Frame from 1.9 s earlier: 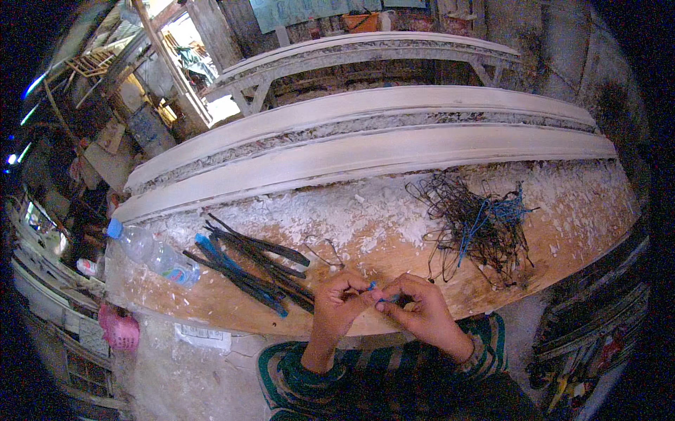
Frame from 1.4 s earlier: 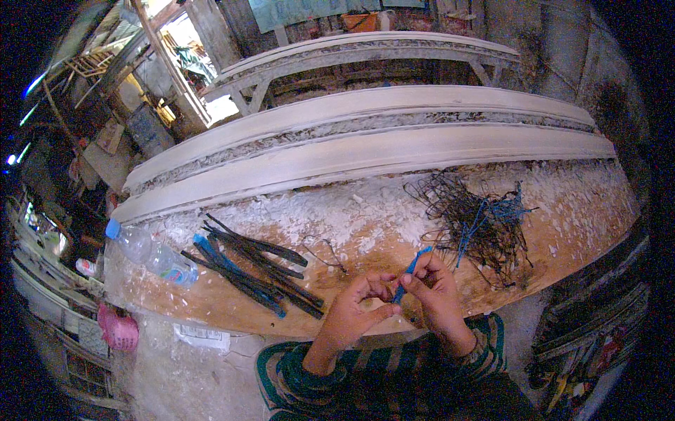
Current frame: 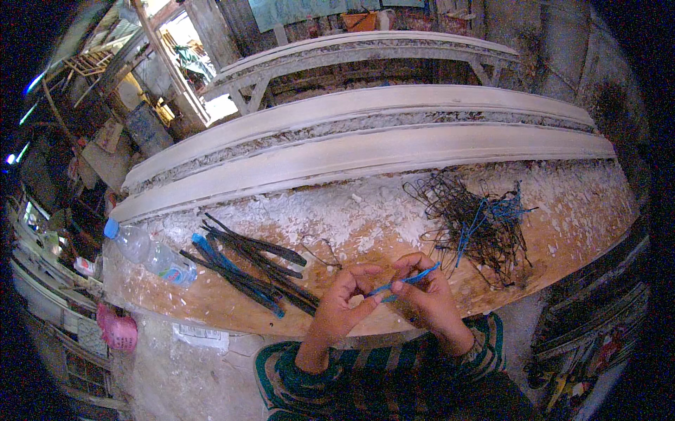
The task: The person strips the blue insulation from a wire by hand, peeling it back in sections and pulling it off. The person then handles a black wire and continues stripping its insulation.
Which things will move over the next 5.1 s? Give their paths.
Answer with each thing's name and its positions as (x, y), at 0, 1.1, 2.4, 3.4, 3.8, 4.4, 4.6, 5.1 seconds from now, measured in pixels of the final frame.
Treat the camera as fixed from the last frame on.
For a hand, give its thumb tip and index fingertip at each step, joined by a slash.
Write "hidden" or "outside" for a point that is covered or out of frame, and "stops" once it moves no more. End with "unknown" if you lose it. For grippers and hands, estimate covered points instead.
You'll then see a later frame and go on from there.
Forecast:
blue wire strip: (404, 282) (416, 295) (425, 297) (375, 300) (435, 295) (373, 287) (344, 303) (380, 280)
left hand: (381, 297)/(377, 268) (402, 331)/(401, 307) (422, 339)/(408, 330) (366, 279)/(361, 277) (428, 337)/(415, 331) (355, 276)/(345, 280) (340, 270)/(332, 269) (362, 280)/(359, 277)
right hand: (392, 285)/(397, 266) (416, 274)/(419, 255) (422, 273)/(433, 269) (379, 333)/(386, 320) (428, 265)/(444, 264) (397, 303)/(395, 294) (363, 341)/(355, 331) (394, 293)/(401, 287)

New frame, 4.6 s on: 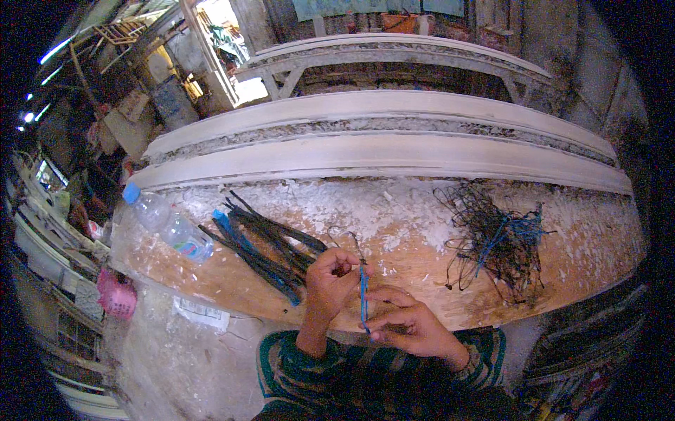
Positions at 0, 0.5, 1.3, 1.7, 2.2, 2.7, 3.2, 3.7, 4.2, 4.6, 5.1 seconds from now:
blue wire strip: (364, 298) (402, 280) (382, 290) (383, 298) (447, 304) (406, 289) (383, 298) (410, 298) (455, 296) (378, 295) (400, 306)
left hand: (363, 265)/(356, 262) (384, 277)/(381, 274) (371, 268)/(360, 268) (379, 274)/(376, 271) (436, 342)/(429, 333) (395, 292)/(377, 293) (380, 271)/(374, 268) (405, 283)/(400, 279) (445, 327)/(428, 317) (379, 266)/(365, 267) (397, 279)/(393, 278)
right hand: (378, 338)/(372, 327) (414, 294)/(421, 289) (405, 321)/(402, 309) (393, 327)/(394, 317) (449, 274)/(458, 271) (428, 293)/(430, 280) (382, 339)/(384, 329) (407, 317)/(418, 303) (464, 274)/(471, 260) (387, 337)/(389, 326) (393, 342)/(399, 332)

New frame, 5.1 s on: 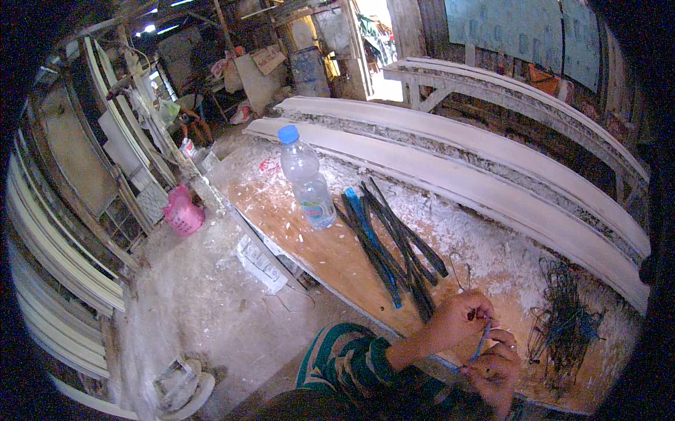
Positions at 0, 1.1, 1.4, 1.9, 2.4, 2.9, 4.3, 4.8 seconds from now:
blue wire strip: (481, 345) (505, 337) (482, 322) (470, 330) (484, 343) (517, 352) (475, 317) (587, 323)
left hand: (487, 321)/(487, 319) (495, 338)/(486, 330) (478, 301)/(472, 296) (480, 303)/(477, 300) (484, 322)/(486, 318) (491, 385)/(491, 380) (465, 290)/(464, 287) (411, 251)/(417, 241)
right hand: (461, 373)/(472, 367) (523, 340)/(531, 335) (483, 351)/(487, 348) (465, 363)/(457, 352) (470, 368)/(479, 363) (525, 334)/(530, 340) (472, 347)/(474, 348) (570, 335)/(571, 335)

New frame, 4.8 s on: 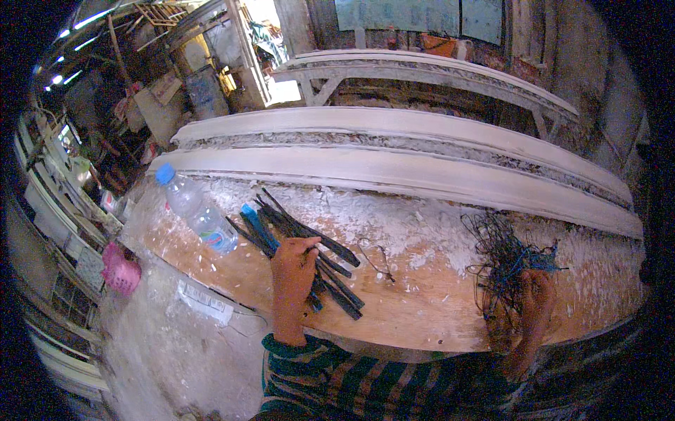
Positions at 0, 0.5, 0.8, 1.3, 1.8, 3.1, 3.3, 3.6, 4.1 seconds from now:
flat black wire strip: (309, 230) (308, 229) (305, 225) (329, 224) (456, 312) (437, 261) (442, 263) (434, 269) (430, 271)
left hand: (316, 250)/(319, 240) (341, 261)/(352, 253) (334, 251)/(340, 244) (367, 276)/(379, 258) (422, 386)/(436, 381) (433, 290)/(434, 277) (433, 288)/(431, 282) (428, 282)/(428, 285) (426, 282)/(426, 287)
right hand: (523, 279)/(524, 278) (516, 278)/(518, 271) (498, 285)/(501, 277) (476, 302)/(479, 293) (450, 333)/(435, 325) (440, 284)/(449, 273) (443, 283)/(450, 274) (440, 287)/(446, 273) (439, 289)/(442, 285)

